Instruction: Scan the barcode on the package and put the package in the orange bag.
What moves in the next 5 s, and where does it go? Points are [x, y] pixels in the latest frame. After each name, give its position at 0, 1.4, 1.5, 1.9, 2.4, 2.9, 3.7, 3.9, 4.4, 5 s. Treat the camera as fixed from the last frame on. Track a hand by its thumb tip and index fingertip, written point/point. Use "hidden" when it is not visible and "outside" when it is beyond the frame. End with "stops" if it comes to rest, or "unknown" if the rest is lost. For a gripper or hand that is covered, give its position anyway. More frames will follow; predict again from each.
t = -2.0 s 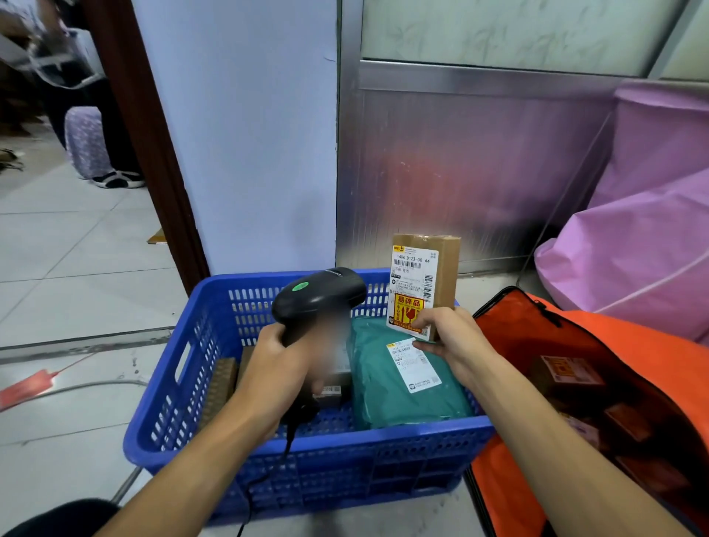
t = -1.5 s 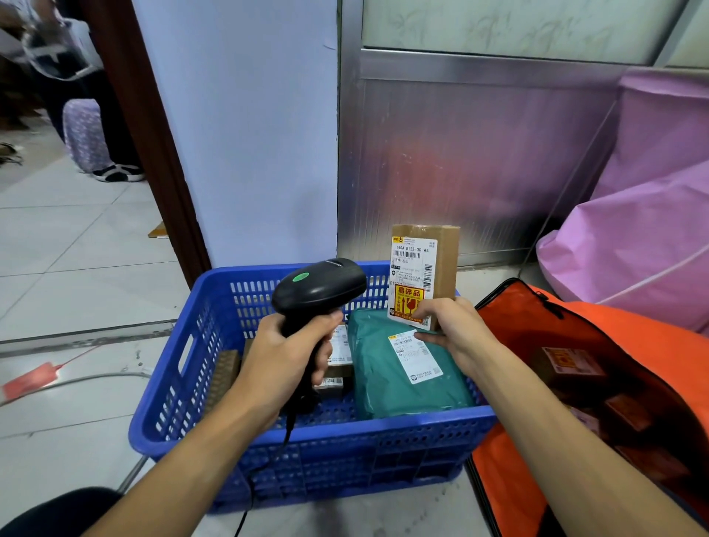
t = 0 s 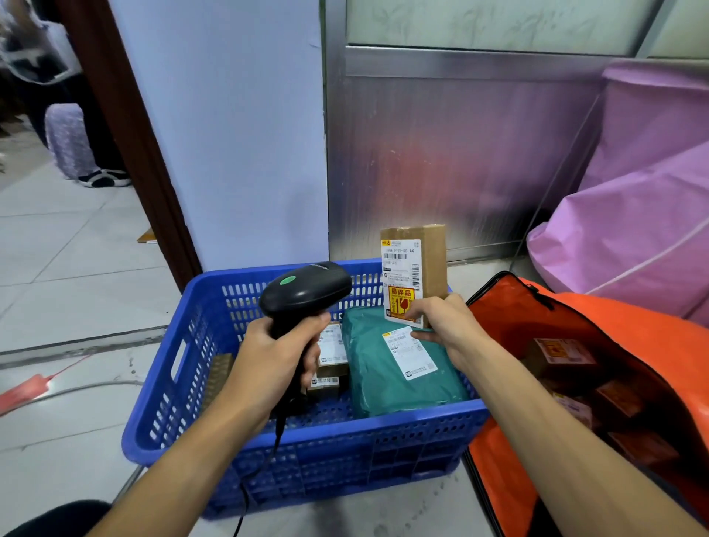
black barcode scanner: [299, 310] hidden hidden hidden [430, 324] [432, 324] [290, 289] [249, 294] [237, 300] [265, 297]
small cardboard box with fragile sticker: [413, 275] [539, 372] [542, 382] [557, 401] [572, 391] stops
right hand: [407, 313]/[413, 294] [563, 378]/[550, 391] [562, 390]/[549, 400] [561, 419]/[554, 417] [574, 394]/[564, 410] [565, 407]/[565, 410] [378, 325]/[388, 332] [356, 334]/[366, 342] [317, 342]/[324, 351] [327, 353]/[331, 357]

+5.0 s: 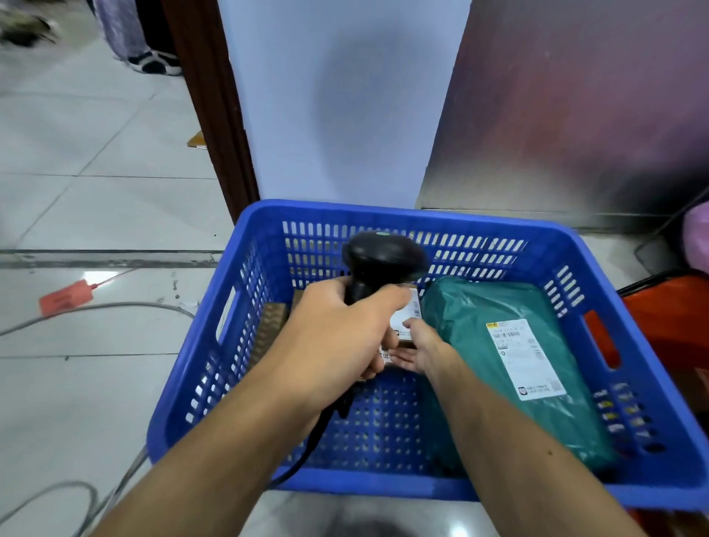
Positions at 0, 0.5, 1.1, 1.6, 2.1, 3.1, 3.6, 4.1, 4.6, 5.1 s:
black barcode scanner: [379, 277] [381, 263] [372, 247] [353, 232] [410, 254] [451, 319] [460, 328] [463, 329] [461, 329] [445, 317]
small cardboard box with white label: [405, 316] hidden hidden [431, 249] [584, 270] [603, 284] [594, 288] [584, 289] [585, 287] [606, 272]
left hand: [409, 282]/[403, 310] [411, 270]/[408, 293] [402, 257]/[400, 282] [384, 240]/[382, 260] [436, 270]/[430, 287] [494, 343]/[480, 390] [504, 355]/[488, 403] [507, 357]/[490, 406] [506, 352]/[489, 406] [489, 339]/[479, 382]
right hand: [403, 327]/[404, 330] [386, 318]/[390, 331] [385, 310]/[386, 323] [432, 281]/[426, 273] [575, 338]/[563, 302] [587, 340]/[574, 299] [577, 342]/[566, 301] [571, 344]/[561, 305] [571, 342]/[565, 301] [592, 333]/[576, 289]

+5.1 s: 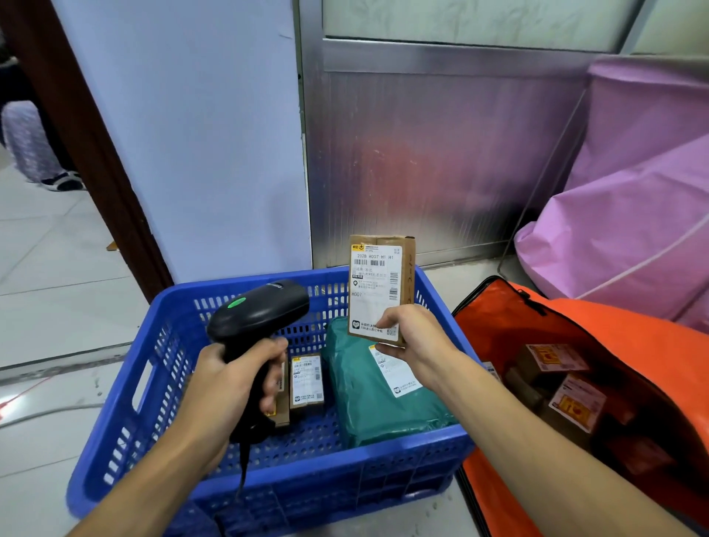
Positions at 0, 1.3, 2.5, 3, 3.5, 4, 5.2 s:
black barcode scanner: [253, 329] hidden hidden [245, 308] [191, 301] [189, 307] [201, 287]
small cardboard box with white label: [380, 288] hidden [496, 374] stops

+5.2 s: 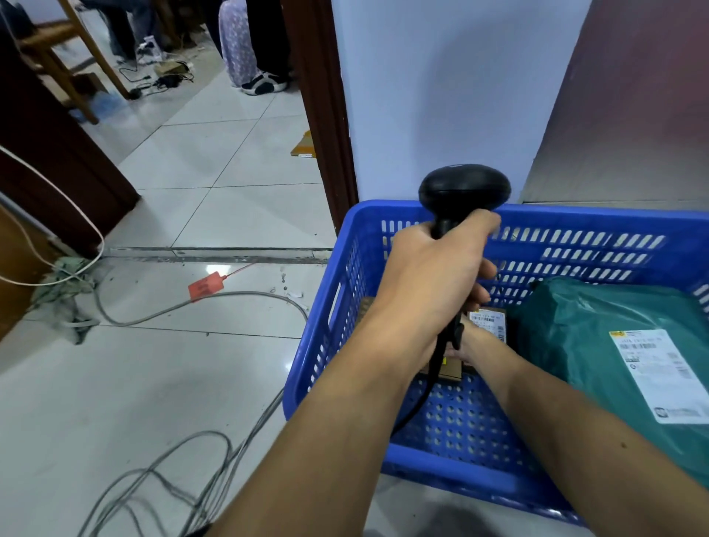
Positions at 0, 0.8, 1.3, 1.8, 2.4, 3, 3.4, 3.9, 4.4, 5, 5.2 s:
black barcode scanner: [459, 216] [473, 245] [632, 475] [646, 483] [648, 498] [646, 498] [641, 504] [619, 485] [611, 480] [614, 487] [618, 489]
left hand: [493, 219]/[492, 245] [523, 257]/[523, 284] outside outside outside outside outside outside outside [706, 509]/outside outside
right hand: [420, 309]/[425, 319] outside/[704, 327] outside outside outside outside outside outside outside outside outside

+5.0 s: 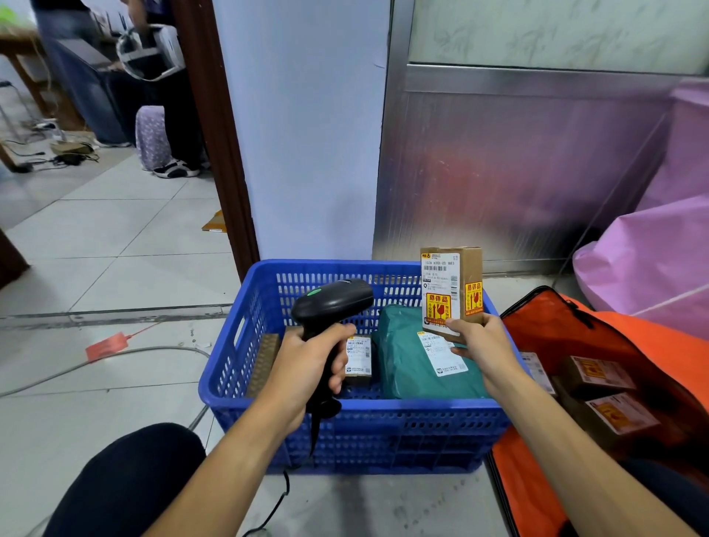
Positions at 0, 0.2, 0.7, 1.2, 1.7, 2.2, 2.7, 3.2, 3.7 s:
black barcode scanner: [328, 323] [329, 324] [346, 312] [441, 300] [486, 342] [563, 408] [546, 422] [584, 410] [584, 392]
cardboard box with two fragile stickers: [451, 290] [448, 292] [439, 291] [562, 310] [578, 370] [610, 438] [643, 495] [675, 446] [651, 396]
left hand: [354, 326]/[343, 349] [355, 327]/[347, 348] [354, 346]/[363, 327] [454, 304]/[459, 306] [500, 342]/[503, 350] [567, 421]/[564, 426] [554, 426]/[550, 440] [590, 411]/[595, 423] [593, 401]/[593, 420]
right hand: [446, 320]/[460, 318] [442, 321]/[457, 320] [441, 312]/[440, 316] [560, 334]/[550, 337] [580, 409]/[566, 412] [613, 488]/[601, 492] outside [691, 471]/[678, 472] [628, 435]/[609, 432]

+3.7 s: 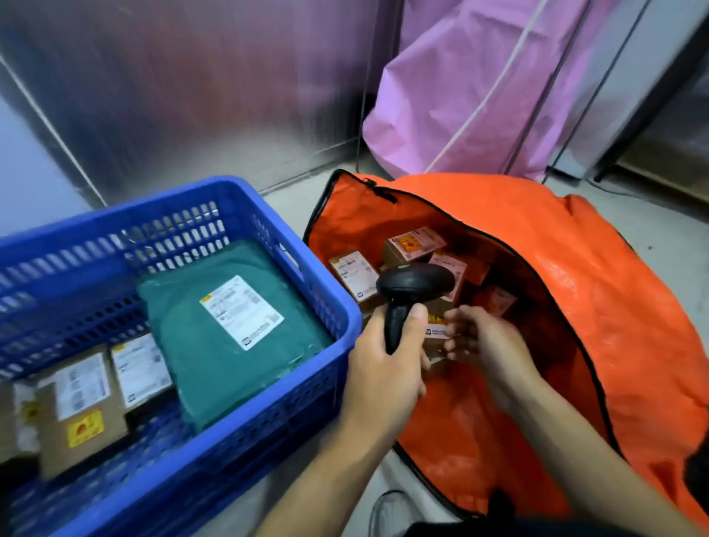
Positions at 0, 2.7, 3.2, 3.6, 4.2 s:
black barcode scanner: [408, 299] outside outside outside outside
flat cardboard box marked 12V4A: hidden [12, 529] [12, 344] [79, 333] [107, 254]
left hand: [420, 306]/[427, 332] outside outside outside outside
right hand: [459, 311]/[443, 317] outside outside/[8, 360] [106, 328]/[133, 323] [180, 226]/[199, 232]

